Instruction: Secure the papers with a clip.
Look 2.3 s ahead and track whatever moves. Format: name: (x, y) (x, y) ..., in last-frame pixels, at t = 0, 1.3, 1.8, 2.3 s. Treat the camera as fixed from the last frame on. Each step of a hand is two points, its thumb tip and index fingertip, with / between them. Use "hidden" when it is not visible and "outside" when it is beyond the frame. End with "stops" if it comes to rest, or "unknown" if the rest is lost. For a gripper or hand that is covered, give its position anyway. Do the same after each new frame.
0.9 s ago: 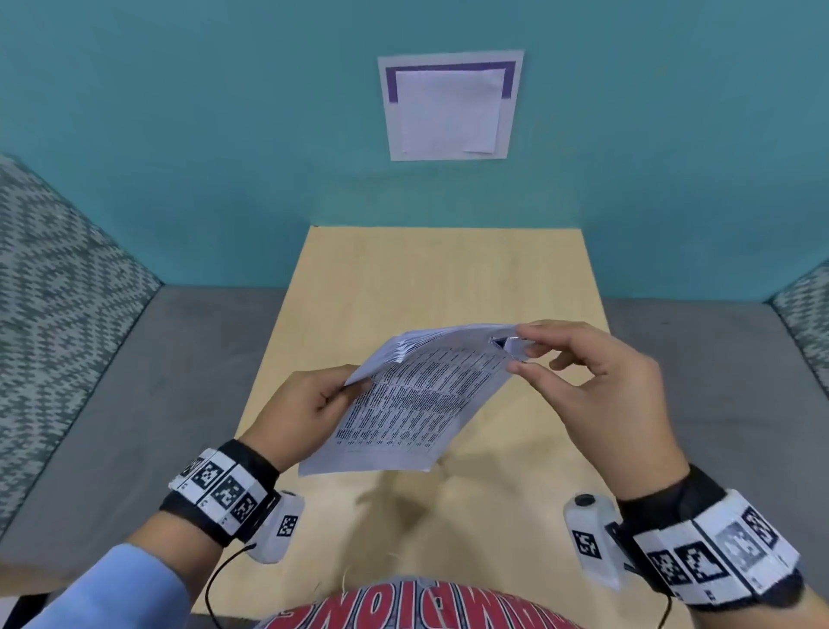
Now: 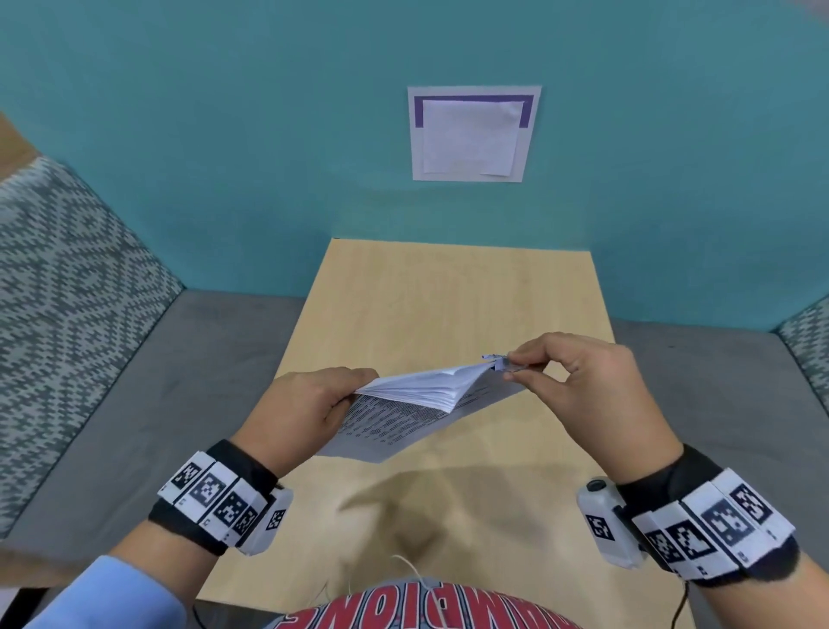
stack of printed white papers: (412, 409) (437, 451) (447, 460) (434, 399)
light blue binder clip: (499, 362) (450, 399) (451, 397) (445, 338)
left hand: (338, 395)/(379, 383) (444, 386)/(446, 384) (463, 417)/(447, 406) (382, 328)/(391, 339)
right hand: (513, 376)/(513, 368) (470, 397)/(464, 397) (459, 398)/(464, 401) (536, 382)/(525, 376)

